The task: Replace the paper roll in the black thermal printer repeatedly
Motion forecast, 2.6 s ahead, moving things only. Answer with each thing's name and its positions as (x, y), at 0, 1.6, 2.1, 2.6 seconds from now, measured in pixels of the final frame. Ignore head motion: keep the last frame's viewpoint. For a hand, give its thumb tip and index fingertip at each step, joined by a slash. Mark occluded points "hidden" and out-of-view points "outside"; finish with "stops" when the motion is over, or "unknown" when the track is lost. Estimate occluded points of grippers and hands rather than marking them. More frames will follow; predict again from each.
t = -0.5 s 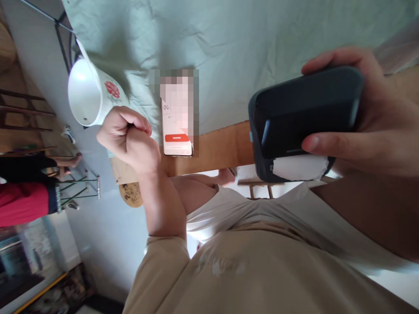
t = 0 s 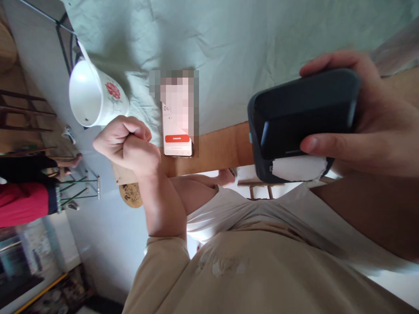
black thermal printer: (301, 124) (280, 93) (269, 94) (267, 100)
thin paper roll with wide black core: (298, 167) (272, 139) (267, 138) (273, 111)
left hand: (142, 138)/(144, 142) (223, 85)/(278, 69) (217, 84)/(247, 83) (248, 91)/(255, 97)
right hand: (299, 151)/(292, 80) (305, 100)/(295, 10) (279, 121)/(283, 11) unknown

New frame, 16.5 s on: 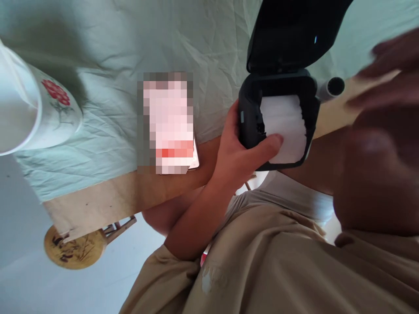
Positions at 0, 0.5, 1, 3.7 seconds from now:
black thermal printer: (278, 118) (275, 118) (282, 122) (285, 127)
left hand: (287, 131)/(256, 105) (285, 132)/(253, 106) (283, 114)/(265, 108) (268, 113)/(270, 112)

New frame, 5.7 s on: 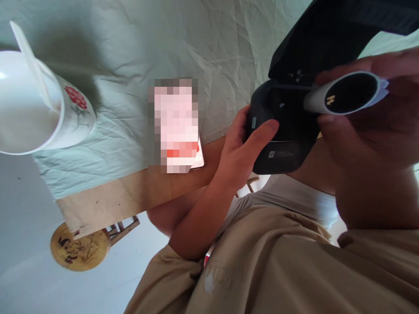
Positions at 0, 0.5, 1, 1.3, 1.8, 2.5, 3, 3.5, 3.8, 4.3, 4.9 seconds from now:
thin paper roll with wide black core: hidden (307, 111) (305, 118) (318, 116) (313, 114) (297, 113) (295, 108) (294, 104) (285, 101) (286, 102) (288, 103)
left hand: (276, 113)/(271, 109) (279, 115)/(274, 107) (279, 114)/(274, 110) (276, 116)/(272, 110) (277, 115)/(273, 110) (278, 115)/(274, 111) (277, 114)/(273, 110) (267, 116)/(269, 112) (267, 113)/(264, 107) stops

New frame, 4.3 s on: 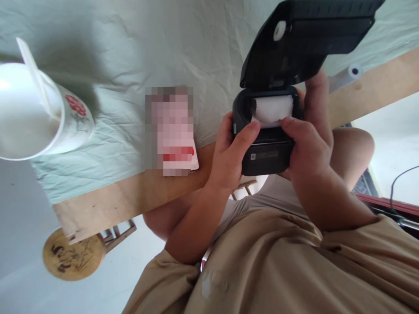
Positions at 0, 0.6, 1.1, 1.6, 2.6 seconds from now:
thin paper roll with wide black core: (272, 110) (274, 110) (276, 111) (276, 113) (277, 117)
left hand: (256, 120)/(256, 115) (257, 120)/(256, 115) (261, 122)/(257, 116) (260, 124)/(255, 116) (267, 122)/(260, 119)
right hand: (279, 124)/(297, 64) (282, 123)/(295, 64) (277, 128)/(306, 66) (301, 137)/(314, 83) (279, 123)/(273, 113)

